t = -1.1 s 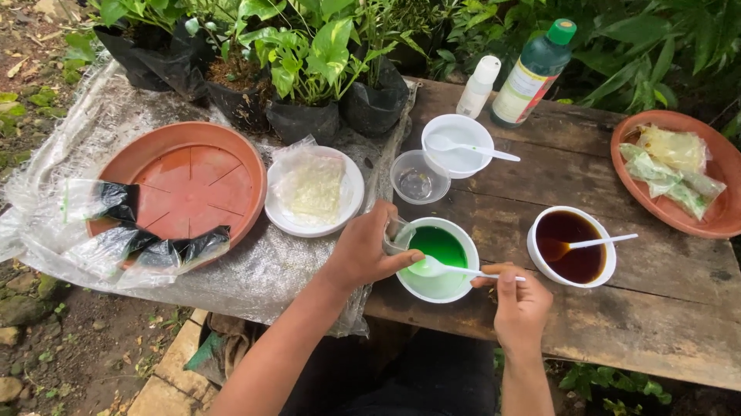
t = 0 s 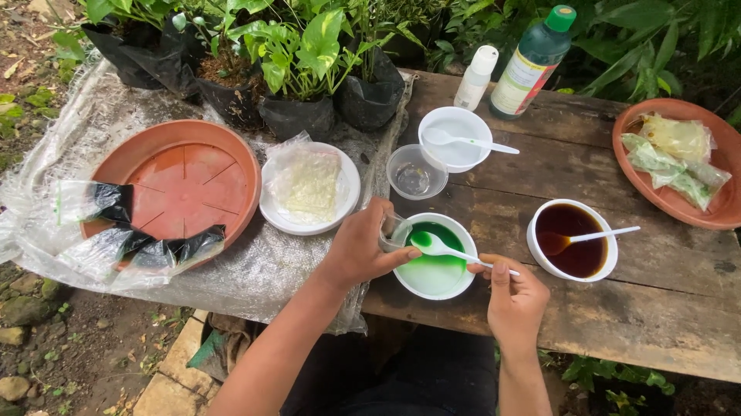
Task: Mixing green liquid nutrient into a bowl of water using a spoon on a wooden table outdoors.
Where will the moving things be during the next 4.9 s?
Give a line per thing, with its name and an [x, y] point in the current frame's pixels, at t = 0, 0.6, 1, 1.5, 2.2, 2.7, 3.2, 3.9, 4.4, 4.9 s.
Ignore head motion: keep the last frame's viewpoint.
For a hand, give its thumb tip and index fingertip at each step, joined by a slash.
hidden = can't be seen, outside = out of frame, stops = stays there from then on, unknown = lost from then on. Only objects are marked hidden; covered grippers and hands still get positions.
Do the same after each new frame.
white plastic spoon: [459, 254] [468, 247] [457, 244] [438, 251] [463, 262] [455, 269] [458, 257] [460, 255] [473, 241] [441, 253]
right hand: [498, 259]/[478, 257] [514, 259]/[495, 254] [502, 268]/[484, 257] [478, 283]/[455, 272] [514, 261]/[491, 263] [499, 264]/[479, 266] [495, 260]/[478, 259] [498, 261]/[478, 257] [519, 261]/[499, 253] [475, 288]/[455, 272]

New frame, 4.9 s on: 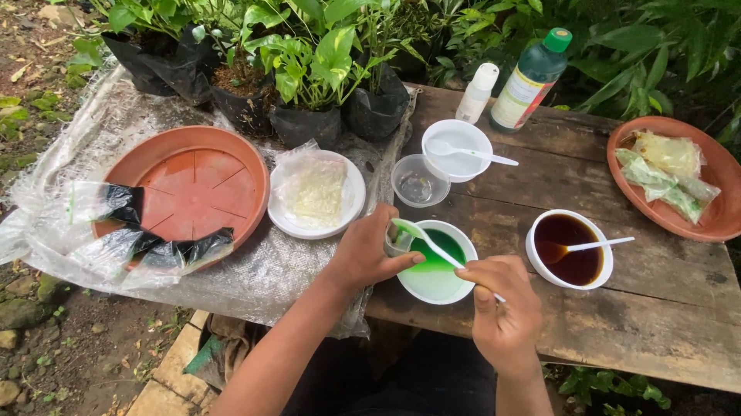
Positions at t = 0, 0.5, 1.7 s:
white plastic spoon: [446, 257] [484, 252] [458, 266]
right hand: [478, 290]/[458, 275] [537, 262]/[513, 257] [493, 265]/[477, 265]

